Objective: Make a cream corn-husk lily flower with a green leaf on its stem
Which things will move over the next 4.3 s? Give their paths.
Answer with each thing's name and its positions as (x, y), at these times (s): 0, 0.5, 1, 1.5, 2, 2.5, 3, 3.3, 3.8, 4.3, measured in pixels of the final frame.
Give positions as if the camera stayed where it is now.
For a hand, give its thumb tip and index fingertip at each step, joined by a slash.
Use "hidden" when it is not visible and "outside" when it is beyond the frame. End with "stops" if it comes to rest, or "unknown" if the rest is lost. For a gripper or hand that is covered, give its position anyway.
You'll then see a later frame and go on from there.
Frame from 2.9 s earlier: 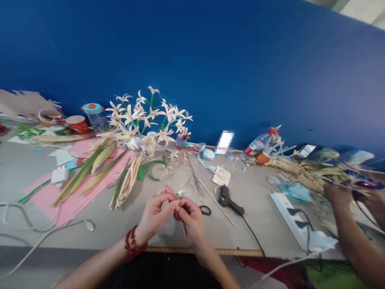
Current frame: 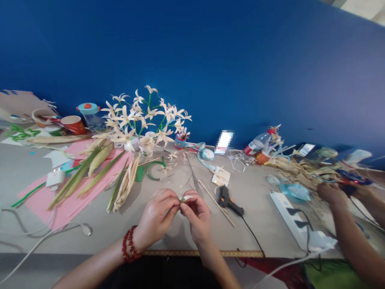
green stem with cream husk petals: (183, 200) (186, 198) (187, 198) (187, 200) (187, 190) (208, 172) (195, 172) (193, 170) (219, 173) (219, 176)
black hot glue gun: (227, 201) (227, 201) (227, 201) (227, 201) (227, 199) (230, 199) (230, 199) (227, 197) (227, 199) (254, 199)
left hand: (178, 203)/(180, 210) (178, 200)/(183, 206) (185, 203)/(185, 210) (186, 205)/(183, 214) (186, 191)/(186, 197) (208, 174)/(208, 178) (194, 175)/(195, 180) (192, 173)/(194, 177) (220, 176)/(220, 174) (220, 179)/(219, 174)
right hand: (183, 204)/(185, 204) (185, 202)/(186, 203) (185, 202)/(188, 204) (185, 208)/(186, 204) (230, 207)/(231, 198) (232, 187)/(232, 182) (192, 173)/(194, 169) (228, 200)/(228, 191) (234, 208)/(229, 200) (256, 206)/(252, 198)

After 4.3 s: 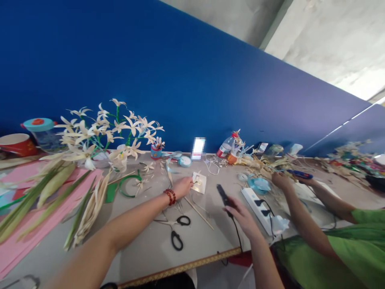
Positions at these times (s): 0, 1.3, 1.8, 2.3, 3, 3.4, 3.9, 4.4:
green stem with cream husk petals: (196, 181) (151, 201) (149, 202) (150, 203) (151, 204) (150, 204) (150, 206) (145, 205)
black hot glue gun: (225, 198) (169, 214) (166, 214) (166, 216) (166, 216) (167, 216) (168, 214) (198, 197)
left hand: (196, 184)/(196, 179) (149, 202)/(149, 212) (148, 204)/(148, 214) (149, 206)/(149, 216) (150, 206)/(150, 217) (149, 208)/(149, 218) (148, 209)/(147, 219) (142, 207)/(141, 218)
right hand: (228, 205)/(225, 198) (170, 218)/(169, 221) (169, 220)/(169, 223) (170, 220)/(170, 222) (171, 221)/(172, 224) (172, 220)/(172, 223) (175, 220)/(176, 218) (208, 205)/(205, 196)

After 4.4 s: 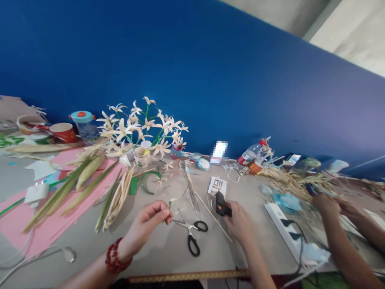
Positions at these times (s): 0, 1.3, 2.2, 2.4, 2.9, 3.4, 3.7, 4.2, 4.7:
green stem with cream husk petals: (170, 206) (164, 199) (169, 204) (168, 203) (171, 207) stops
cream corn-husk petal: hidden hidden (175, 201) (176, 205) (180, 214) (181, 208) (181, 207) (180, 209) (179, 210)
left hand: (168, 207)/(166, 217) (161, 203)/(161, 210) (167, 208)/(168, 213) (167, 209)/(168, 213) (170, 211)/(170, 217) (172, 211)/(172, 219) (172, 211)/(172, 219) (173, 213)/(172, 221) (171, 214)/(170, 222)
right hand: (228, 214)/(224, 204) (199, 177)/(194, 175) (180, 207)/(178, 198) (178, 210)/(179, 200) (183, 215)/(181, 216) (185, 207)/(183, 209) (183, 206)/(181, 207) (182, 207)/(178, 208) (182, 208)/(181, 204)

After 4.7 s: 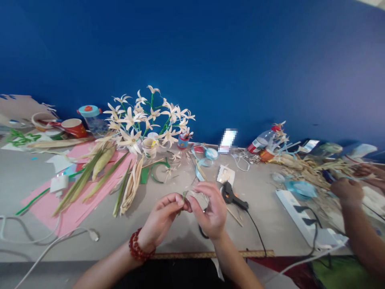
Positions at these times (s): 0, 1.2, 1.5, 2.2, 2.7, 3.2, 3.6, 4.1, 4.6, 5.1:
green stem with cream husk petals: (185, 196) (185, 194) (185, 194) (183, 192) (178, 189) (180, 190) (180, 190) (180, 189) (182, 181) (185, 183)
black hot glue gun: (231, 195) (231, 195) (231, 195) (231, 195) (231, 196) (231, 197) (244, 187) (251, 185) (223, 183) (213, 188)
cream corn-husk petal: (191, 197) (192, 196) (192, 195) (189, 193) (184, 188) (185, 189) (186, 190) (186, 190) (185, 181) (183, 180)
left hand: (184, 201)/(183, 208) (181, 201)/(186, 200) (180, 201)/(186, 200) (180, 199)/(183, 201) (177, 195)/(178, 200) (178, 195)/(179, 201) (178, 195)/(179, 201) (178, 195)/(179, 201) (180, 189)/(182, 191) (183, 186)/(183, 189)
right hand: (194, 196)/(194, 192) (189, 202)/(187, 201) (189, 204)/(186, 201) (194, 201)/(191, 199) (236, 202)/(236, 195) (238, 206)/(233, 199) (246, 190)/(240, 187) (251, 190)/(244, 193) (224, 185)/(217, 190) (213, 191)/(206, 200)

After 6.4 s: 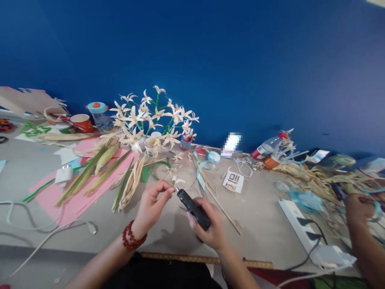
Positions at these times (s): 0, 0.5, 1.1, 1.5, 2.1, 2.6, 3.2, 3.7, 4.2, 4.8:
green stem with cream husk petals: (175, 184) (175, 184) (176, 185) (176, 185) (176, 185) (175, 186) (178, 193) (173, 188) (170, 182) (168, 179)
black hot glue gun: (194, 209) (193, 209) (193, 210) (193, 210) (192, 211) (194, 207) (227, 203) (234, 199) stops
cream corn-husk petal: (181, 181) (181, 183) (182, 184) (182, 184) (182, 184) (181, 184) (184, 194) (180, 188) (175, 181) (172, 178)
left hand: (173, 188)/(172, 195) (173, 190)/(172, 198) (173, 190)/(173, 198) (173, 191)/(172, 198) (172, 191)/(172, 199) (172, 192)/(172, 199) (172, 198)/(175, 200) (169, 194)/(171, 198) (168, 187)/(168, 193) (165, 184)/(167, 189)
right hand: (191, 215)/(191, 209) (190, 216)/(190, 209) (191, 216)/(190, 210) (192, 216)/(191, 211) (191, 217)/(189, 210) (193, 213)/(193, 208) (226, 210)/(228, 202) (236, 207)/(237, 200) (196, 165)/(195, 165) (187, 183)/(191, 186)

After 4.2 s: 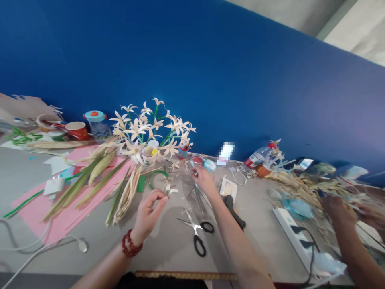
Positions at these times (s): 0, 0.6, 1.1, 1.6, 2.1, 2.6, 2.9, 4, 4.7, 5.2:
green stem with cream husk petals: (168, 192) (167, 189) (173, 202) (178, 207) (178, 205) (178, 208) (178, 208) (178, 208) (182, 216) (184, 214)
cream corn-husk petal: (174, 191) (171, 189) (178, 202) (182, 204) hidden hidden hidden hidden (190, 218) (189, 216)
cream corn-husk petal: hidden (185, 192) (178, 217) (183, 222) (193, 221) (186, 216) (184, 215) (183, 214) (183, 229) (186, 227)
left hand: (167, 197)/(166, 204) (164, 194)/(165, 200) (171, 208)/(170, 214) (175, 211)/(174, 217) (176, 210)/(175, 218) (175, 211)/(176, 220) (175, 211)/(175, 219) (175, 213)/(175, 221) (176, 218)/(182, 221) (177, 216)/(181, 219)
right hand: (193, 174)/(192, 174) (185, 193)/(189, 196) (180, 217)/(184, 218) (185, 219)/(182, 216) (193, 215)/(190, 215) (185, 209)/(183, 210) (184, 209)/(182, 209) (184, 210)/(183, 207) (186, 220)/(184, 214) (199, 221)/(195, 215)

